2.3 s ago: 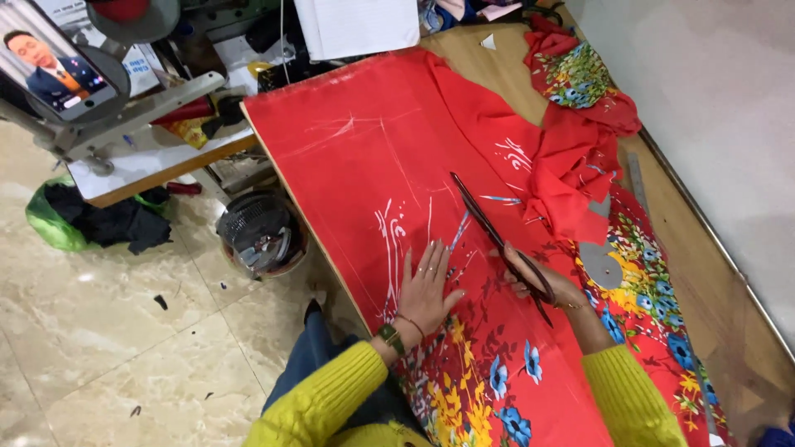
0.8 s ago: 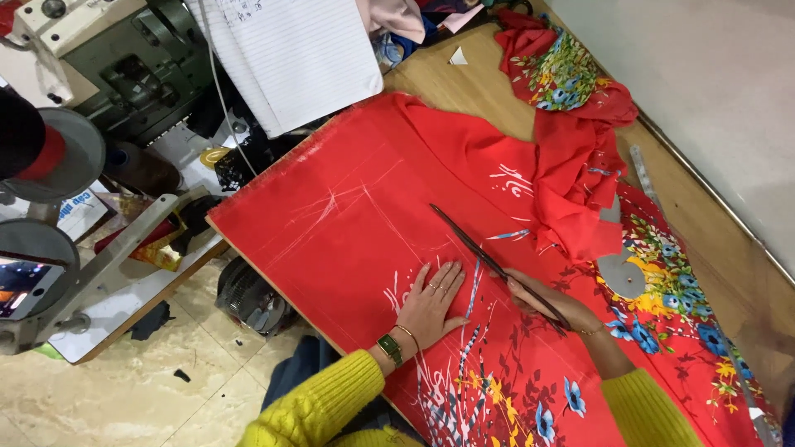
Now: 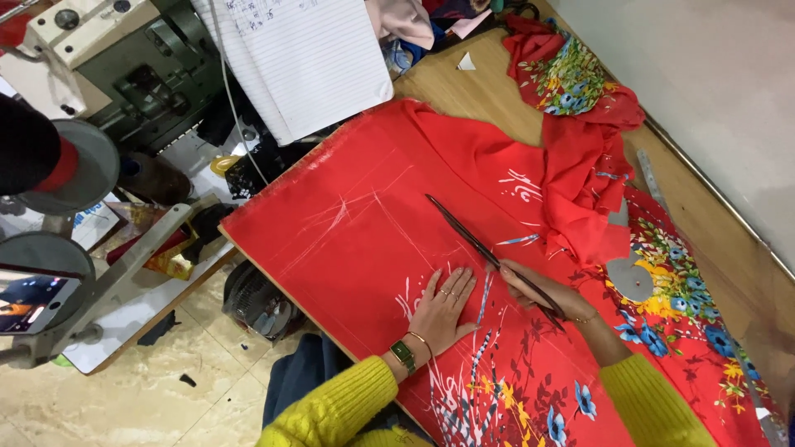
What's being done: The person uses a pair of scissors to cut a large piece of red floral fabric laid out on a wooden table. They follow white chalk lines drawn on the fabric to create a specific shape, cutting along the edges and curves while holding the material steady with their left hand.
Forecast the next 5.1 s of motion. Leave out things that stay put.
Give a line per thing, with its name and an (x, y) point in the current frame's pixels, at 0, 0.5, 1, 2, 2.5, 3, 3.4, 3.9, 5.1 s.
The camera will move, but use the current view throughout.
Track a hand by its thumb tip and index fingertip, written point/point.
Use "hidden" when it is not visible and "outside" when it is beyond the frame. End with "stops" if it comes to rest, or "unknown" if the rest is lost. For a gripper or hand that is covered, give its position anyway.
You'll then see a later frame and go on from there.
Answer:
large dark tailor's scissors: (492, 258) (475, 246) (452, 227) (425, 203) (407, 193) (401, 188) (424, 195) (481, 202) (751, 262)
large red floral fabric offcut: (503, 171) (503, 171) (503, 171) (503, 171) (503, 171) (503, 171) (503, 171) (504, 178) (601, 240)
left hand: (481, 328)/(476, 279) (479, 328)/(474, 279) (478, 328)/(473, 279) (465, 327)/(458, 281) (449, 334)/(443, 285) (444, 335)/(438, 286) (450, 341)/(446, 293) (480, 366)/(475, 315) (487, 375)/(479, 325)
right hand: (504, 271)/(486, 260) (479, 250)/(468, 247) (453, 228)/(451, 240) (428, 207)/(417, 221) (405, 195)/(398, 210) (398, 193)/(397, 206) (421, 208)/(422, 214) (486, 234)/(498, 221) (740, 252)/(732, 248)

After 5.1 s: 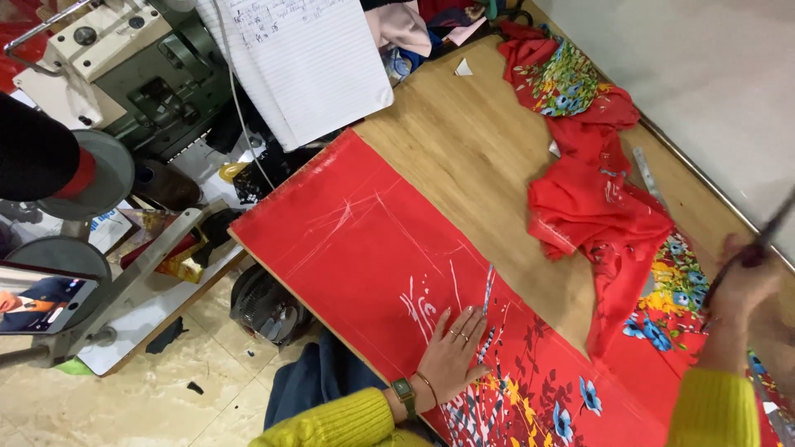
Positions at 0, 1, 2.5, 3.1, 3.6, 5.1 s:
large dark tailor's scissors: (753, 252) (482, 354) (580, 250) (552, 227) (538, 214) (529, 216)
left hand: (496, 368)/(487, 319) (489, 377)/(469, 332) (516, 307)/(495, 263) stops
right hand: (742, 243)/(733, 240) (488, 392)/(483, 372) (595, 258)/(576, 257) (575, 236)/(544, 230) (562, 222)/(532, 219) (552, 226)/(524, 220)

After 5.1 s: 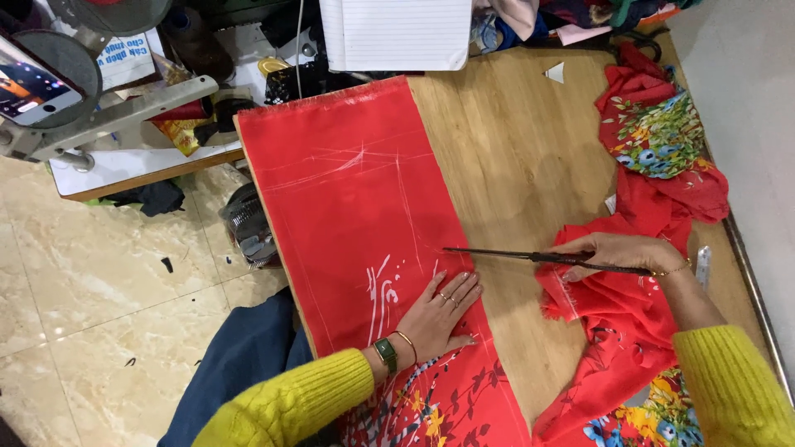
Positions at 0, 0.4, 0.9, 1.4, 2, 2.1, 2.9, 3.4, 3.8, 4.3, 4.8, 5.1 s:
large dark tailor's scissors: (544, 257) (545, 259) (545, 263) (538, 265) (534, 267) (533, 269) (527, 277) (519, 283) (517, 288) (508, 297) (499, 301) (498, 304)
right hand: (564, 278)/(537, 259) (562, 281)/(537, 265) (562, 284)/(537, 266) (555, 285)/(533, 271) (549, 289)/(528, 276) (549, 289)/(528, 276) (535, 298)/(527, 282) (522, 300)/(516, 288) (523, 308)/(524, 289) (503, 313)/(500, 300) (494, 314)/(501, 326) (494, 312)/(492, 319)

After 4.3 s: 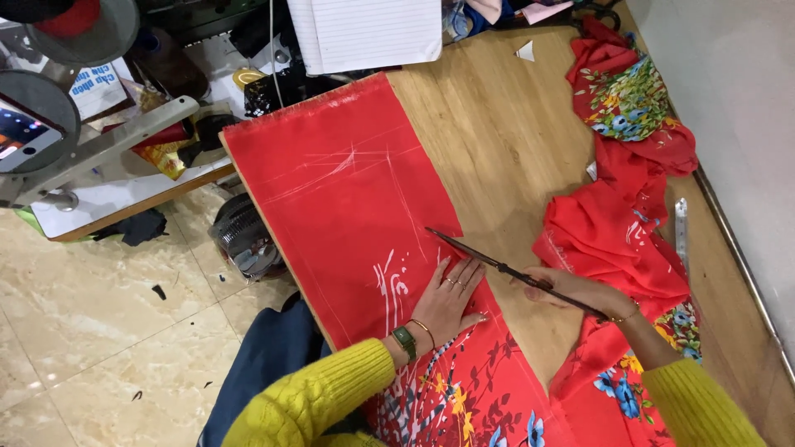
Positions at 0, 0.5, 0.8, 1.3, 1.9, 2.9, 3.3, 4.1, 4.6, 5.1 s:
large dark tailor's scissors: (512, 272) (505, 277) (503, 280) (490, 286) (480, 290) (460, 289) (459, 286) (447, 282) (442, 278) (435, 267)
left hand: (488, 319)/(484, 267) (486, 320)/(482, 270) (487, 319)/(482, 270) (486, 319)/(481, 270) (488, 319)/(484, 266) (476, 320)/(484, 268) (476, 315)/(485, 267) (426, 318)/(422, 262) (413, 292)/(411, 239) (414, 292)/(410, 239)
right hand: (510, 288)/(504, 277) (502, 290)/(509, 300) (502, 288)/(498, 295) (492, 301)/(492, 308) (481, 301)/(478, 312) (455, 294)/(466, 315) (453, 290)/(460, 312) (449, 296)/(441, 296) (441, 289)/(433, 294) (430, 280)/(423, 285)

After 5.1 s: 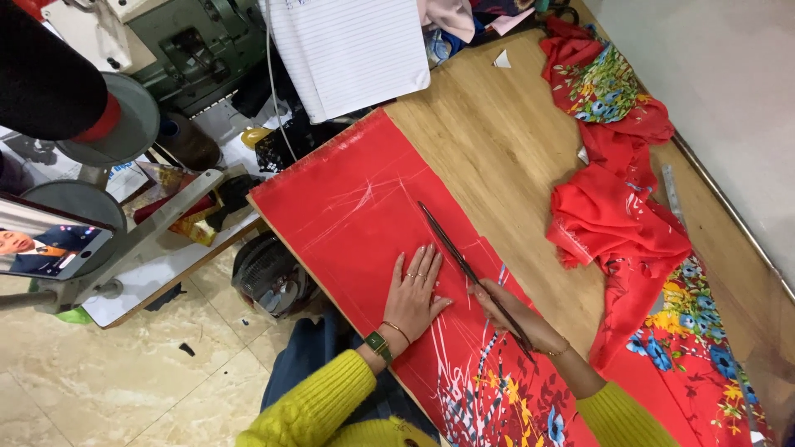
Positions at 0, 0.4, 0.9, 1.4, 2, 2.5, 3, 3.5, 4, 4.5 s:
large dark tailor's scissors: (473, 277) (465, 271) (462, 269) (454, 262) (455, 265) (454, 266) (453, 266) (449, 262) (445, 256) (445, 255)
right hand: (473, 290)/(465, 295) (463, 276)/(457, 283) (460, 278)/(457, 284) (450, 271)/(448, 278) (451, 280)/(450, 286) (450, 273)/(449, 282) (452, 270)/(446, 280) (445, 265)/(444, 282) (441, 259)/(442, 275) (444, 257)/(436, 266)

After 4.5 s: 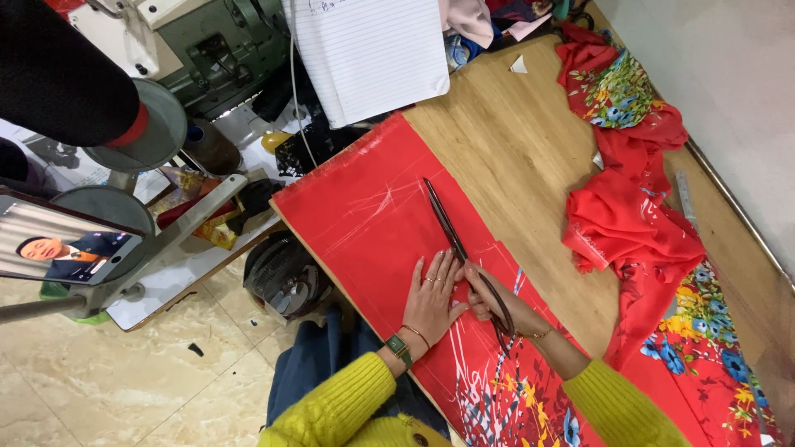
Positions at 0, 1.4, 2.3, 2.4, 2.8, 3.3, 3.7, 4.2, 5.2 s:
large dark tailor's scissors: (466, 261) (459, 250) (481, 279) (494, 290) (519, 378) (496, 399) (488, 396) (474, 391) outside
small red fabric scrap: hidden (466, 221) (466, 221) (466, 221) (466, 221) (474, 223) (471, 187) (455, 179) (455, 179)
left hand: (470, 307)/(458, 261) (470, 306)/(458, 261) (473, 307)/(458, 259) (472, 304)/(457, 258) (468, 234)/(471, 207) (476, 227)/(476, 223) (471, 173)/(470, 170) (430, 176)/(434, 167) (440, 381)/(440, 341)
right hand: (466, 263)/(456, 271) (458, 251)/(448, 262) (487, 275)/(482, 305) (503, 303)/(472, 305) (538, 390)/(493, 377) (501, 417)/(466, 423) (497, 416)/(458, 400) (481, 412)/(445, 397) outside

